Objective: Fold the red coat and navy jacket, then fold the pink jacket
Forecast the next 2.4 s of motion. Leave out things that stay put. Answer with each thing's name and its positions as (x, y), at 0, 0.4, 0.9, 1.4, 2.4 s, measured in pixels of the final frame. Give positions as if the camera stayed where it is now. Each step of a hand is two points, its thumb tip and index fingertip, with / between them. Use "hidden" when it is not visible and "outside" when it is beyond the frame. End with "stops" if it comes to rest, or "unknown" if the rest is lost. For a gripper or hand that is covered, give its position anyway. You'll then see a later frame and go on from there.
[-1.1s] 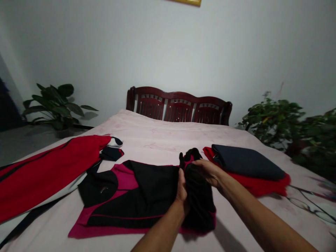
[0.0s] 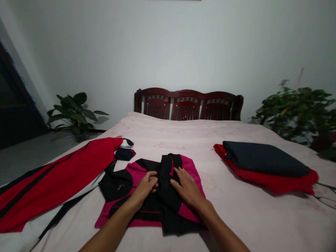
left hand: (158, 178)/(158, 175) (162, 209)/(161, 207) (166, 195)/(167, 193) (155, 176)/(157, 173) (185, 169)/(182, 163)
right hand: (170, 182)/(172, 169) (168, 194)/(167, 181) (188, 173)/(184, 170) (171, 189)/(167, 178) (173, 194)/(171, 179)

